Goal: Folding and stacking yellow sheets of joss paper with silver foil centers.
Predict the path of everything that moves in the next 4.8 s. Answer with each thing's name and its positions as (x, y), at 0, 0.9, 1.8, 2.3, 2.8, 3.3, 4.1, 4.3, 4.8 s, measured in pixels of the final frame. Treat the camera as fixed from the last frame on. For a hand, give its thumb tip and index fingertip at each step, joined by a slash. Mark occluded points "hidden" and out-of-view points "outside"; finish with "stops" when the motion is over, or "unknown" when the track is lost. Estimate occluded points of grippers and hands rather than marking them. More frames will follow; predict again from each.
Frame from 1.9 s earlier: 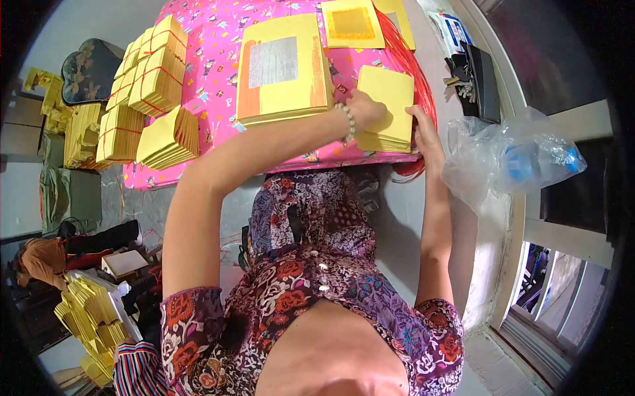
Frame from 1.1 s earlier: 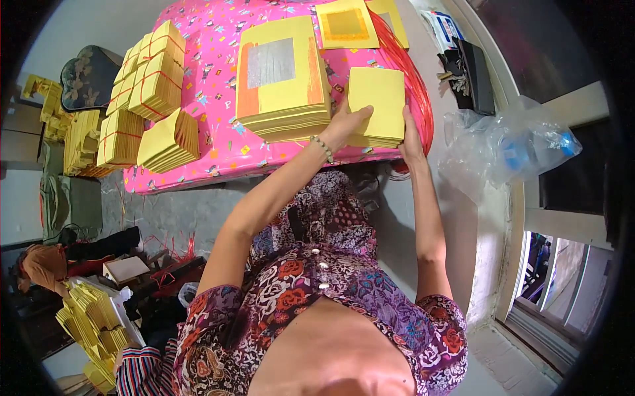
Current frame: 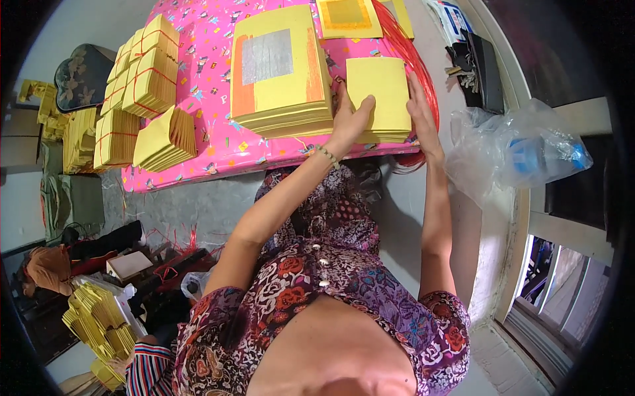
short stack of folded yellow joss paper: (378, 98) (378, 98) (378, 100) (378, 102) (378, 99) (377, 99) (368, 115) stops
left hand: (372, 98)/(342, 84) (369, 95)/(356, 80) (374, 106)/(341, 81) (373, 110)/(346, 79) (373, 106)/(352, 86) (369, 107)/(335, 93) (231, 155)/(216, 146) (200, 161)/(188, 159) (175, 145)/(183, 146)
right hand: (409, 98)/(412, 74) (384, 129)/(410, 94) (397, 109)/(400, 82) (397, 117)/(398, 90) (414, 112)/(409, 98) (420, 117)/(413, 103) (227, 137)/(211, 129) (185, 139)/(175, 118) (203, 154)/(186, 134)

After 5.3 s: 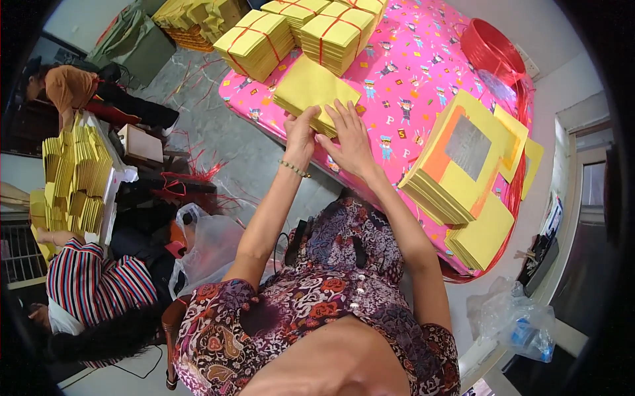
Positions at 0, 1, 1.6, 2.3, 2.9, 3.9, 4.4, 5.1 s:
thick stack of folded yellow joss paper: (316, 94) (492, 179) (517, 200) (517, 203) (518, 204) (514, 211) stops
left hand: (316, 106)/(310, 102) (454, 162)/(488, 188) (507, 167)/(509, 171) (510, 179)/(510, 165) (510, 177)/(515, 169) (502, 202)/(510, 197) (504, 206)/(511, 200) (513, 213)/(513, 206)
right hand: (322, 136)/(330, 106) (535, 179)/(505, 158) (532, 219)/(522, 201) (527, 222)/(521, 211) (526, 225)/(520, 212) (526, 227)/(516, 217) stops

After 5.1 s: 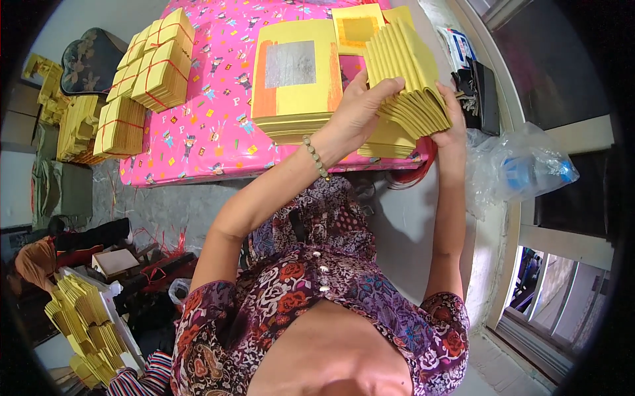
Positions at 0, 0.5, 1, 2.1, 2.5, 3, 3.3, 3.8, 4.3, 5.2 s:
thick stack of folded yellow joss paper: (408, 79) (342, 49) (186, 128) (199, 153) (196, 167) (295, 46) (446, 110) (413, 130) (404, 133) (404, 132)
left hand: (399, 78)/(401, 73) (310, 45)/(319, 49) (178, 141)/(188, 133) (191, 149)/(198, 147) (195, 182)/(194, 178) (267, 64)/(267, 70) (386, 112)/(374, 113) (400, 129)/(367, 132) (403, 143)/(366, 130) (397, 145)/(369, 110)
right hand: (439, 84)/(421, 80) (386, 47)/(359, 44) (196, 122)/(207, 91) (211, 156)/(222, 129) (214, 179)/(226, 143) (322, 69)/(343, 45) (463, 121)/(459, 110) (427, 140)/(425, 132) (417, 141)/(414, 133) (408, 142)/(411, 131)

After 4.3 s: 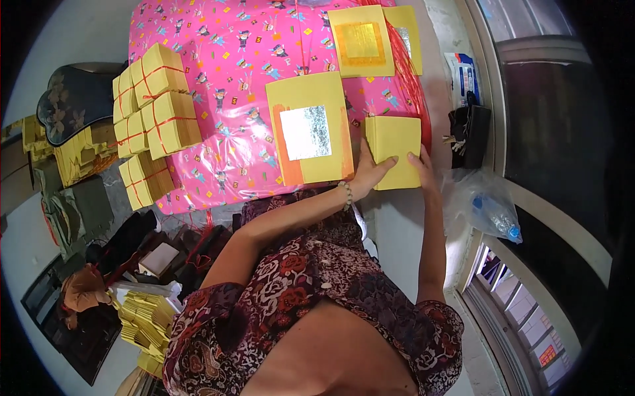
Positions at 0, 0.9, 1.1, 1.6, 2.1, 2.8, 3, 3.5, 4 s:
thick stack of folded yellow joss paper: (394, 151) (394, 152) (394, 153) (389, 152) (392, 153) (375, 172) stops
left hand: (394, 158)/(361, 137) (388, 160)/(361, 127) (400, 168)/(410, 136) (401, 179)/(405, 134) (411, 179)/(414, 135) (258, 196)/(260, 181) (242, 209)/(243, 199) (214, 211)/(213, 202) (181, 229)/(177, 220)
right hand: (408, 153)/(408, 141) (402, 150)/(407, 136) (405, 152)/(415, 137) (405, 156)/(408, 143) (417, 148)/(425, 134) (304, 167)/(296, 162) (270, 185)/(261, 184) (229, 173)/(224, 172) (171, 190)/(162, 184)

